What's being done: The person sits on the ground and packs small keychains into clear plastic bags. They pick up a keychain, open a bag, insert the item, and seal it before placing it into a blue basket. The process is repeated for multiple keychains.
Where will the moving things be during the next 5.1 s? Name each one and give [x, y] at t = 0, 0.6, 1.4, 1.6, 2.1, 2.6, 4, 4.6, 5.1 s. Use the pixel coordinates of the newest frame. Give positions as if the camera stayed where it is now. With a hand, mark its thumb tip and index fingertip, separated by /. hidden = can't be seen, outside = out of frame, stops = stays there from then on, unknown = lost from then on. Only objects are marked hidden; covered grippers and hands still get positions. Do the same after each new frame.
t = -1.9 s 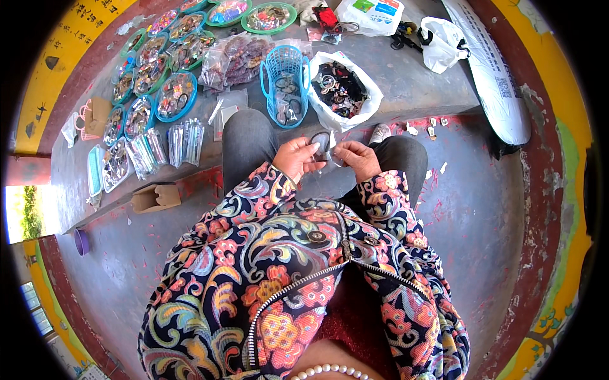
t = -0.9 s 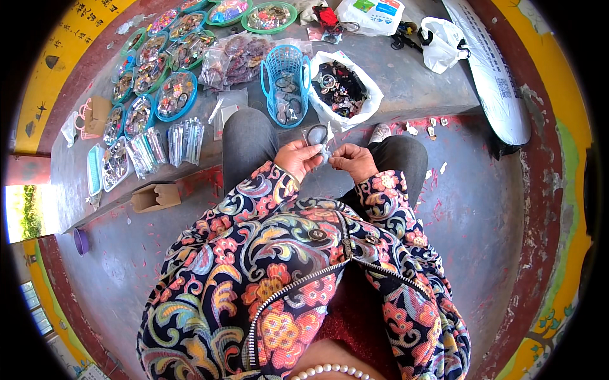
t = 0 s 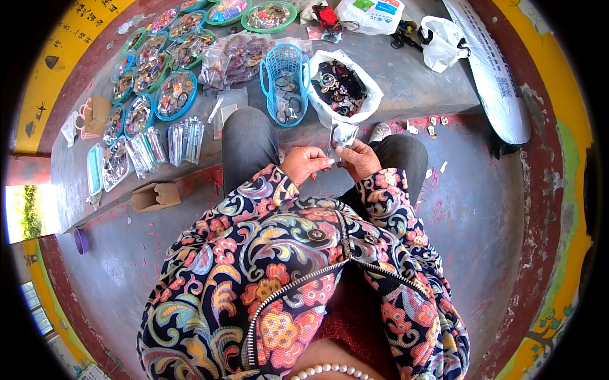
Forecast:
clear packet with dark hair tie: [342, 138] [341, 149] [333, 160] [333, 160] [340, 158] [334, 160] [333, 91] [343, 95] [350, 105]
left hand: [330, 161]/[327, 166] [326, 165]/[324, 165] [327, 155]/[330, 154] [325, 156]/[329, 156] [324, 155]/[331, 155] [318, 156]/[326, 157] [322, 83]/[324, 82] [325, 90]/[327, 93] [333, 102]/[336, 104]
right hand: [339, 149]/[337, 144] [344, 144]/[340, 142] [338, 155]/[337, 151] [340, 156]/[339, 153] [349, 158]/[348, 157] [337, 164]/[336, 162] [341, 74]/[340, 69] [359, 84]/[356, 82] [367, 93]/[361, 93]

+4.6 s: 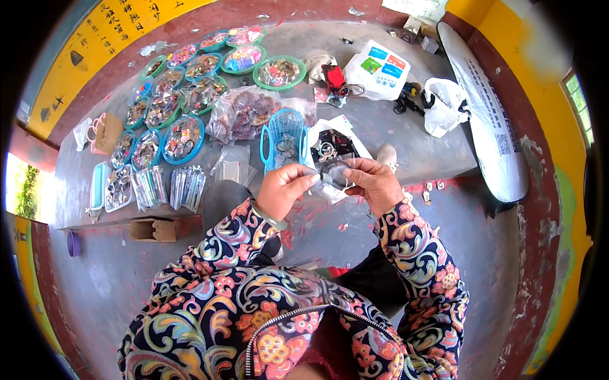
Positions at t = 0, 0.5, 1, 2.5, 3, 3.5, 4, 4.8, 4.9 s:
clear packet with dark hair tie: [334, 175] [341, 184] [345, 193] [289, 175] stops
left hand: [313, 177]/[317, 178] [320, 188]/[324, 189] [323, 196]/[324, 199] [261, 176]/[265, 178] [239, 195]/[229, 203] stops
right hand: [347, 171]/[345, 168] [355, 179]/[350, 177] [346, 189]/[342, 187] [351, 194]/[345, 198] unknown

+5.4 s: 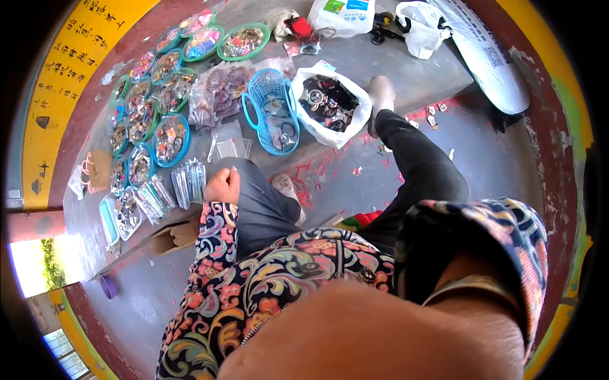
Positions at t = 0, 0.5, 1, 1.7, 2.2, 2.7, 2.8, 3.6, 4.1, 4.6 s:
left hand: [233, 169]/[228, 183] [233, 167]/[228, 181] [233, 168]/[227, 181] [234, 168]/[229, 181] [245, 165]/[239, 178] [250, 162]/[247, 173] [238, 162]/[243, 173] [235, 161]/[229, 167] [231, 160]/[220, 163] [224, 150]/[222, 152]

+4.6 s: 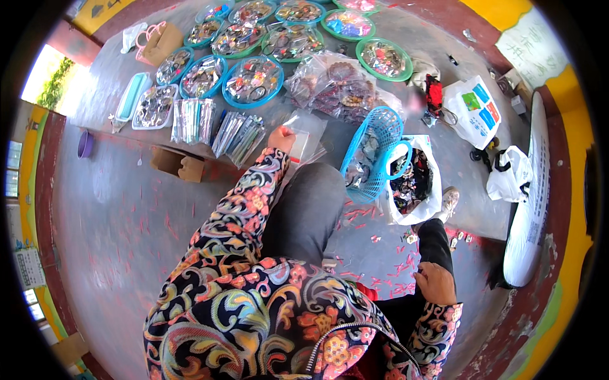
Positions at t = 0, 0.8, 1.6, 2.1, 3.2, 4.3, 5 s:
clear plastic bag with red strip: [297, 142] [409, 241] [430, 238] [428, 238] [420, 235] [416, 235] [411, 246]
left hand: [294, 137]/[290, 136] [397, 245]/[399, 243] [406, 253]/[411, 245] [405, 251]/[410, 245] [408, 244]/[410, 244] [407, 244]/[407, 242] [397, 251]/[398, 247]
right hand: [418, 275]/[423, 269] [417, 271]/[414, 259] [432, 262]/[429, 263] [424, 263]/[425, 265] [417, 266]/[418, 257] [424, 259]/[430, 252] [417, 264]/[421, 258]

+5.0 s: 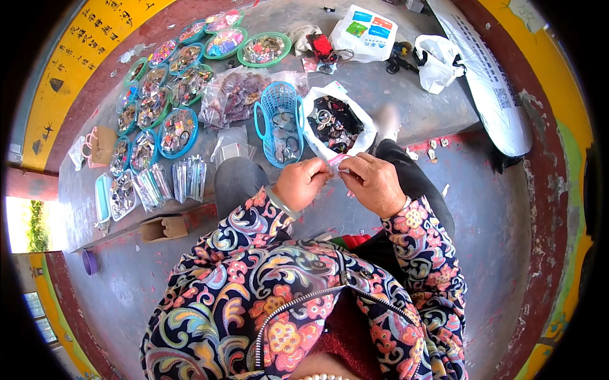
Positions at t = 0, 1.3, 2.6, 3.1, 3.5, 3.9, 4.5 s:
clear plastic bag with red strip: [336, 165] [330, 177] [325, 179] [328, 182] [322, 182] stops
left hand: [328, 178]/[325, 174] [322, 179]/[327, 176] [316, 186]/[328, 169] [318, 191]/[325, 177] [321, 183]/[327, 178] stops
right hand: [348, 175]/[345, 166] [344, 180]/[339, 176] [340, 189]/[331, 179] [340, 196]/[334, 189] [336, 199]/[333, 194] [331, 201]/[324, 192] [348, 143]/[347, 140]

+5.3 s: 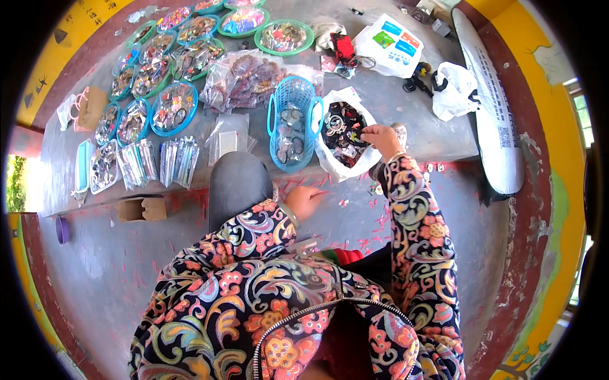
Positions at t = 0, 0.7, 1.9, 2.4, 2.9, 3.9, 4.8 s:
clear plastic bag with red strip: [319, 198] [317, 195] [327, 198] [330, 199] [329, 199] [328, 207] [330, 209]
black hair tie with yellow charm: [357, 136] [363, 188] [352, 206] [349, 193] [347, 199] [347, 205] [350, 204]
left hand: [322, 197]/[322, 194] [317, 190]/[320, 187] [325, 200]/[323, 197] [328, 200]/[326, 197] [333, 207]/[334, 209] [335, 218]/[333, 214] [329, 199]/[333, 205]
right hand: [363, 136]/[362, 133] [375, 181]/[372, 178] [358, 201]/[351, 194] [362, 199]/[358, 193] [356, 194]/[354, 185] [356, 200]/[354, 194] [359, 198]/[356, 192]

